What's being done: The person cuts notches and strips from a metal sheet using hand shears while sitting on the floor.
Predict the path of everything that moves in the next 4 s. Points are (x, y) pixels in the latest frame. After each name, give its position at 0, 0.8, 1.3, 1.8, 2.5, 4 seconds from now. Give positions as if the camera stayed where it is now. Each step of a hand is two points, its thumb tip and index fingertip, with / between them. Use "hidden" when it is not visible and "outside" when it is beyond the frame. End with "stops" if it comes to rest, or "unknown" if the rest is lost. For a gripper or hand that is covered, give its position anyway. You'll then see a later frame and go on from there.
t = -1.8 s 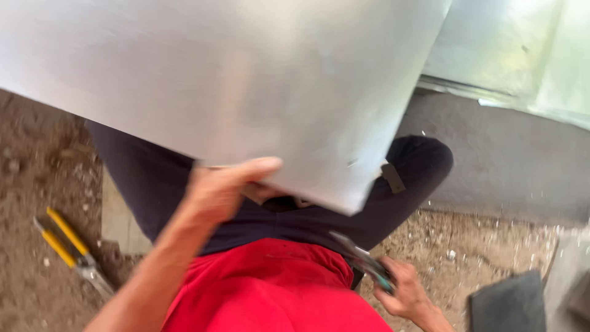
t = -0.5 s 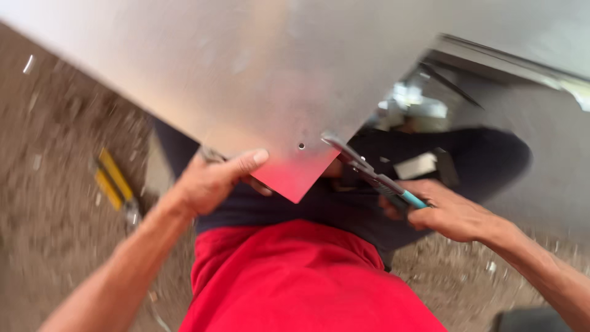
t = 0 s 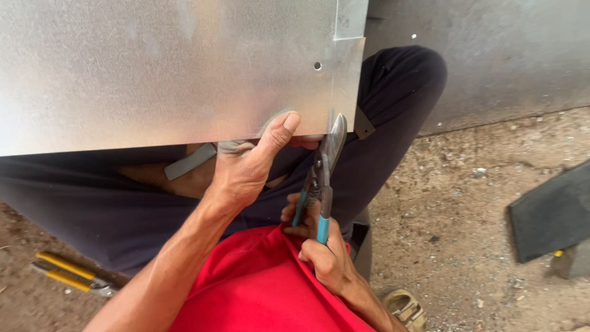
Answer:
large metal sheet: (180, 69) (184, 72) (168, 56) (109, 2) outside outside
teal-handled shears: (322, 177) (325, 175) (323, 166) (369, 145) (391, 160) (357, 183)
left hand: (290, 123)/(298, 121) (293, 144)/(301, 139) (292, 150)/(299, 148) (296, 144)/(299, 139) (303, 112)/(304, 101) (325, 126)/(319, 119)
right hand: (308, 251)/(291, 202) (308, 229)/(300, 217) (302, 212)/(292, 196) (381, 201)/(383, 193) (372, 207)/(367, 204) (345, 234)/(341, 229)

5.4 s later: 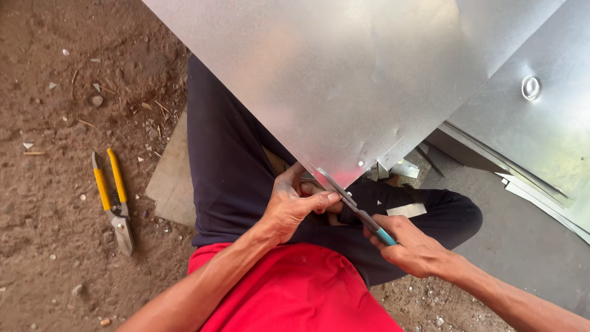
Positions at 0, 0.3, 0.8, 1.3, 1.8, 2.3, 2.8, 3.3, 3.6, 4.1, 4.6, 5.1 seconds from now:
large metal sheet: (336, 65) (350, 65) (380, 64) (453, 114) (450, 108) (439, 105) (443, 102) (443, 108) (450, 106) (445, 103) (436, 96) (424, 71)
teal-handled shears: (356, 208) (359, 213) (415, 256) (438, 258) (437, 262) (438, 254) (437, 255) (436, 247) (448, 260) (443, 253) (424, 237) (417, 252)
left hand: (335, 196)/(329, 164) (323, 200)/(328, 173) (389, 186)/(389, 182) (469, 226)/(471, 224) (458, 215)/(454, 209) (457, 212)/(453, 208) (453, 207)/(447, 201) (465, 219)/(454, 216) (459, 213)/(451, 212) (456, 212)/(449, 206) (451, 210)/(439, 203) (463, 208)/(449, 209)
right hand: (387, 251)/(376, 242) (388, 253)/(383, 246) (396, 300)/(386, 283) (414, 291)/(406, 269) (422, 301)/(407, 280) (439, 309)/(424, 285) (437, 302)/(428, 296) (405, 274)/(399, 255) (438, 298)/(431, 285) (450, 304)/(439, 296) (386, 264)/(385, 240) (405, 289)/(429, 279)

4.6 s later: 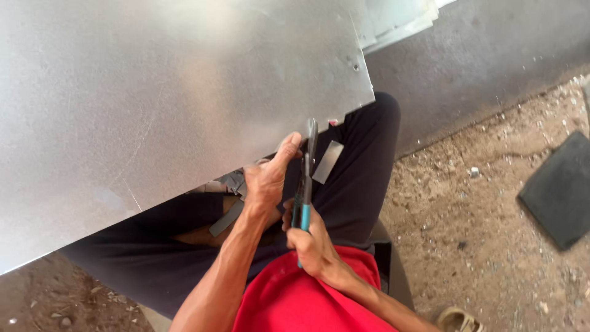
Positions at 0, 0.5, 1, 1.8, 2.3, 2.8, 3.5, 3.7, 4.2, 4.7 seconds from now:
large metal sheet: (166, 97) (139, 92) (135, 79) (146, 88) (158, 112) (175, 106) (181, 104) (180, 105) (159, 116) (154, 119)
teal-handled shears: (307, 177) (336, 179) (333, 183) (351, 163) (316, 187) (304, 162) (318, 154) (316, 152) (345, 137) (332, 146)
left hand: (295, 141)/(294, 138) (302, 128)/(305, 134) (321, 113)/(319, 115) (265, 161)/(254, 134) (211, 162)/(227, 160) (222, 157)/(237, 155) (301, 115)/(305, 114) (302, 115)/(307, 118) (300, 101)/(304, 102) (276, 184)/(256, 148)
right hand: (293, 236)/(286, 212) (356, 216)/(365, 188) (349, 213)/(347, 206) (363, 201)/(359, 198) (343, 218)/(333, 206) (345, 188)/(338, 185) (304, 202)/(298, 198) (306, 201)/(301, 193) (375, 166)/(376, 163) (344, 183)/(343, 182)

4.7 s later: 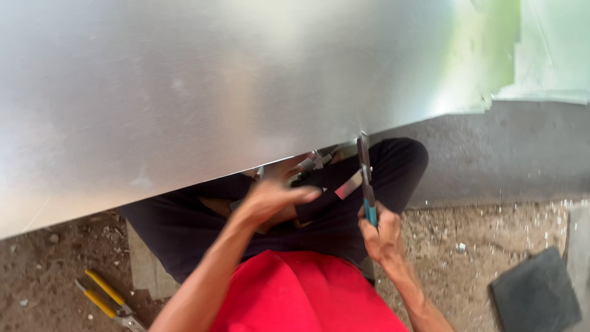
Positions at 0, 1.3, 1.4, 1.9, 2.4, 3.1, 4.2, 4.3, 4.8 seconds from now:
large metal sheet: (226, 88) (91, 112) (92, 113) (110, 105) (163, 92) (174, 81) (225, 85) (242, 78) (271, 76)
teal-handled shears: (367, 181) (215, 178) (218, 178) (252, 167) (283, 163) (350, 167) (339, 224) stops
small dark metal template: hidden hidden hidden hidden hidden hidden (356, 135) (373, 145) (381, 139)
left hand: (308, 195)/(300, 153) (119, 177)/(137, 173) (120, 178)/(138, 173) (167, 164)/(177, 160) (279, 134)/(279, 124) (306, 110)/(307, 117) (225, 177)/(225, 180) (259, 167)/(262, 171) (319, 150)/(318, 162)
right hand: (364, 219)/(363, 217) (246, 209)/(244, 198) (249, 204)/(248, 197) (282, 191)/(279, 188) (265, 207)/(267, 207) (373, 198)/(377, 192) (339, 137)/(344, 129) (358, 145)/(363, 137) (388, 143)/(390, 135)

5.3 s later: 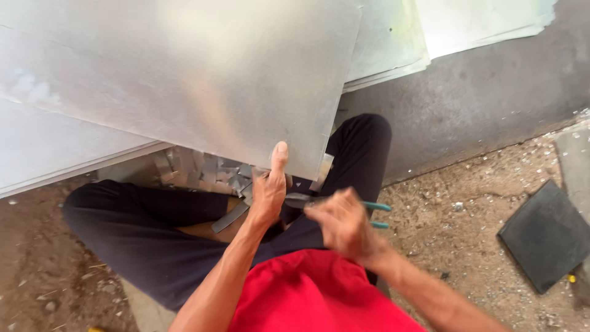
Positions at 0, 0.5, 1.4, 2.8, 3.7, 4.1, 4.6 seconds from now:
large metal sheet: (198, 72) (201, 78) (256, 77) (256, 72) (297, 82) (294, 84) (287, 83)
teal-handled shears: (318, 203) (318, 203) (318, 203) (350, 208) (367, 209) (363, 194) (356, 192)
small dark metal template: (340, 116) (340, 113) (409, 175) (359, 169) stops
left hand: (281, 143)/(287, 157) (283, 153)/(289, 174) (308, 149)/(359, 130) (335, 183)/(333, 168) (361, 141)/(365, 143) (361, 145)/(363, 147) (357, 142)/(359, 145)
right hand: (334, 158)/(327, 158) (343, 119)/(342, 114) (412, 177)/(417, 168) (384, 224)/(390, 198) (363, 258)/(346, 227) (362, 243)/(348, 209) (348, 234)/(343, 231)

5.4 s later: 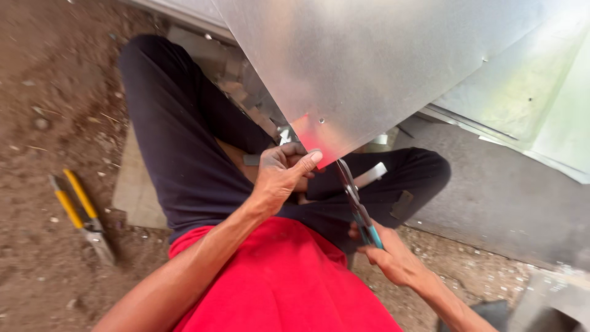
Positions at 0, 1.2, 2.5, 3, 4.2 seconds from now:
large metal sheet: (355, 57) (346, 35) (368, 35) (330, 4) outside
teal-handled shears: (358, 205) (355, 181) (379, 227) (370, 184) (335, 137)
rectangular metal offcut: hidden (315, 133) (301, 123) hidden hidden
left hand: (316, 152)/(318, 153) (320, 148)/(325, 154) (318, 121)/(318, 108) (307, 105)/(303, 119) (215, 64)/(225, 69)
right hand: (367, 251)/(356, 223) (370, 220)/(365, 213) (375, 264)/(372, 259) (379, 215)/(370, 206) (361, 173)/(358, 171)

